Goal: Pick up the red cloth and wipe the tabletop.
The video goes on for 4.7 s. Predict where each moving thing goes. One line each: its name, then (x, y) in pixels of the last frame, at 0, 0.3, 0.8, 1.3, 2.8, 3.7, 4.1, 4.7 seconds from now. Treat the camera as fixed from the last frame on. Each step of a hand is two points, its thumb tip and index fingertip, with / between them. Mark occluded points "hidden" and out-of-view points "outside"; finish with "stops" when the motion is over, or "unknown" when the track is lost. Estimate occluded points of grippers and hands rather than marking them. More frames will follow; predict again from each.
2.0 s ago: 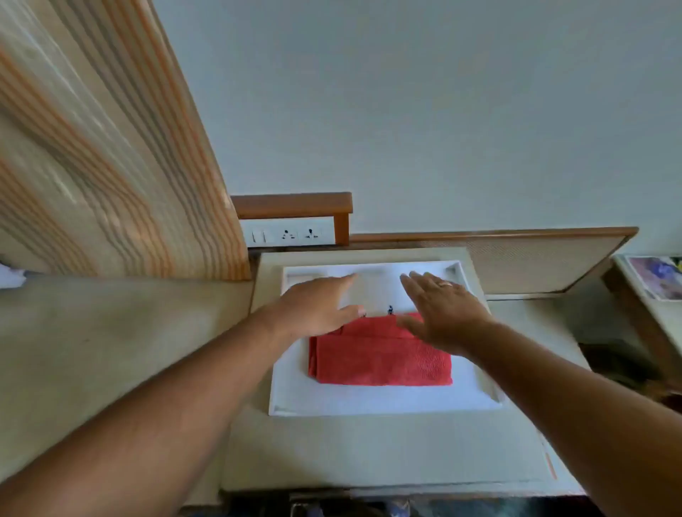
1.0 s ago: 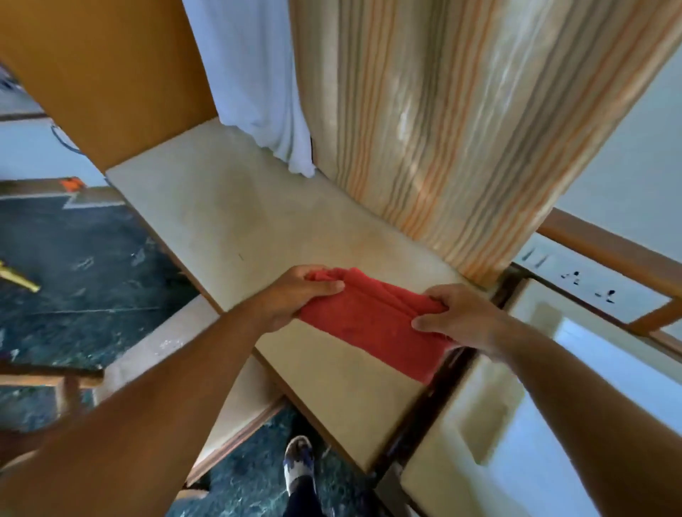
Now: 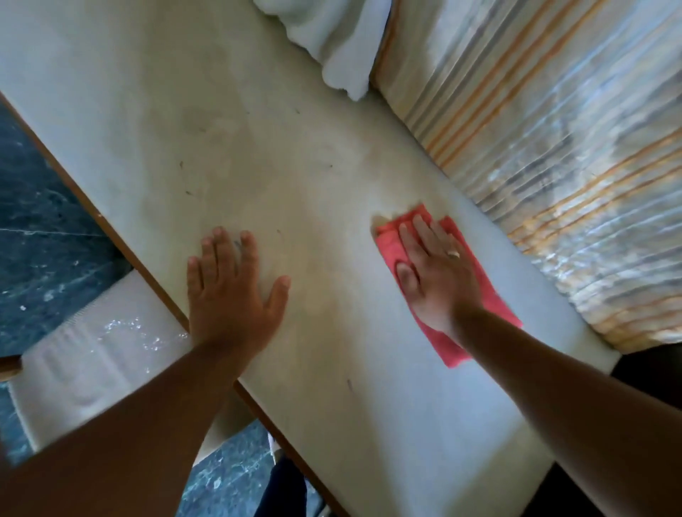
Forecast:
red cloth: (445, 284) (456, 323) (468, 257) (481, 261) (422, 227) (382, 203) (317, 278) (281, 254)
left hand: (280, 279)/(241, 238) (281, 280)/(243, 239) (280, 278)/(243, 238) (279, 277)/(241, 237) (280, 280)/(243, 238) (158, 147)/(125, 115) stops
right hand: (404, 262)/(408, 227) (412, 312)/(402, 277) (439, 227)/(438, 198) (451, 223)/(460, 194) (384, 200)/(387, 171) (346, 179)/(357, 153) (271, 273)/(269, 248) (228, 244)/(225, 217)

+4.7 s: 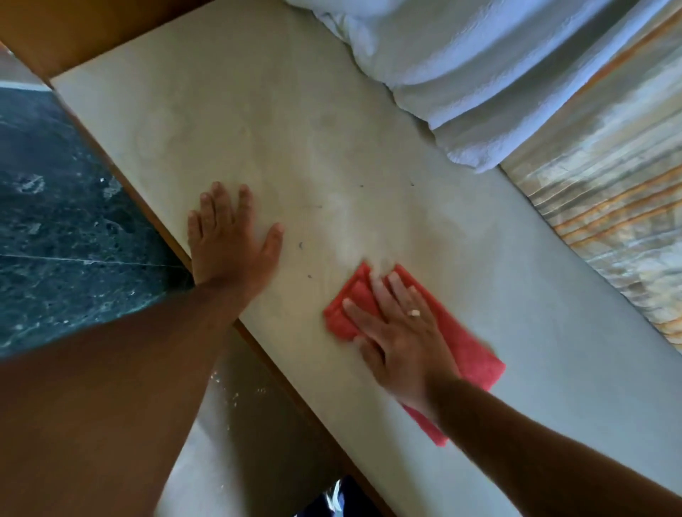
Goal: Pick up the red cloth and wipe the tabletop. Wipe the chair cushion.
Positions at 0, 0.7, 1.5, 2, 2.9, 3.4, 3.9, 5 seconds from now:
red cloth: (413, 346) (458, 223) (382, 288) (392, 248) (356, 302) (340, 201) (334, 186) (156, 379)
left hand: (274, 226)/(240, 188) (276, 224)/(241, 190) (240, 179)/(195, 145) (237, 180)/(205, 146) (236, 181)/(204, 146) (237, 180)/(206, 148) (227, 179)/(206, 145) (104, 371)/(111, 334)
right hand: (358, 336)/(350, 302) (417, 199)/(416, 172) (331, 278)/(322, 244) (347, 223)/(348, 196) (310, 284)/(303, 257) (289, 180)/(293, 147) (284, 175)/(281, 150) (185, 375)/(192, 347)

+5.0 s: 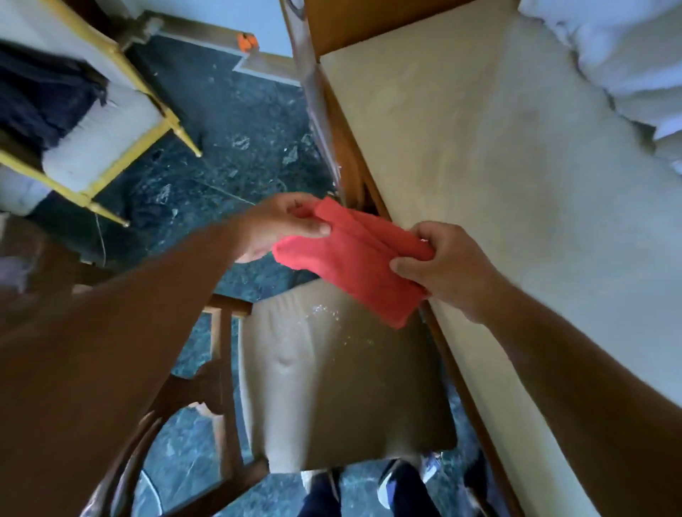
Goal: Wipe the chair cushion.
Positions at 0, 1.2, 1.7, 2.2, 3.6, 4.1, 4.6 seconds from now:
red cloth: (357, 259) (374, 321) (324, 399) (360, 289) (365, 351) (390, 310) (390, 337)
left hand: (328, 240)/(330, 222) (287, 311)/(279, 290) (283, 309)/(280, 290) (283, 310)/(280, 290) (283, 316)/(274, 297) (331, 340)/(323, 313) (330, 340)/(322, 313)
right hand: (387, 258)/(393, 243) (365, 318)/(368, 303) (306, 418)/(296, 410) (344, 294)/(345, 282) (359, 370)/(353, 349) (384, 314)/(383, 293) (401, 334)/(402, 321)

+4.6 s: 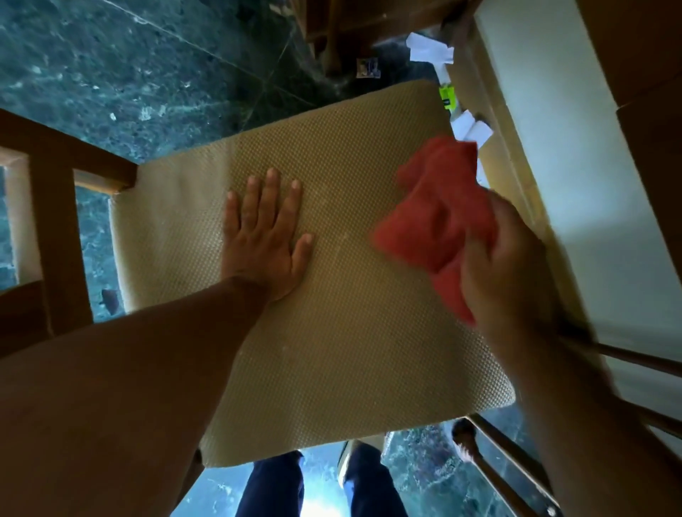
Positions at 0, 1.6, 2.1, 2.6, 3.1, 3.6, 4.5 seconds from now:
red cloth: (442, 222) (302, 319) (324, 223) (348, 115) (358, 292) (311, 401) (442, 90)
left hand: (308, 234)/(291, 183) (237, 191)/(225, 145) (215, 156)/(215, 121) (217, 154)/(216, 124) (225, 179)/(190, 131) (238, 216)/(208, 167) (280, 222)/(239, 166)
right hand: (472, 213)/(471, 188) (295, 348)/(266, 328) unknown

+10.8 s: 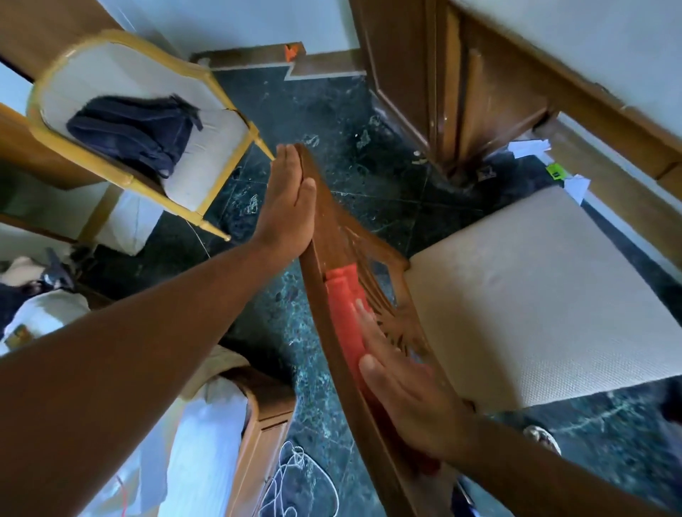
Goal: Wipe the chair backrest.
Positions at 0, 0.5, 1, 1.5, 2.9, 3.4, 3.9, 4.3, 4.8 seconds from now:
red cloth: (368, 362) (380, 376) outside outside (337, 309) (316, 175) (314, 352) (313, 342) outside
left hand: (308, 178)/(288, 147) (305, 176)/(284, 149) (332, 250)/(302, 219) (328, 248)/(301, 218) outside/(377, 437) outside/(384, 429) (284, 194)/(264, 147) (306, 186)/(295, 147) (408, 494)/(440, 414)
right hand: (363, 353)/(355, 297) (364, 359)/(354, 304) outside/(417, 446) outside/(408, 449) (305, 314)/(309, 249) (282, 162)/(289, 119) (327, 402)/(304, 332) (329, 388)/(304, 327) outside/(428, 475)

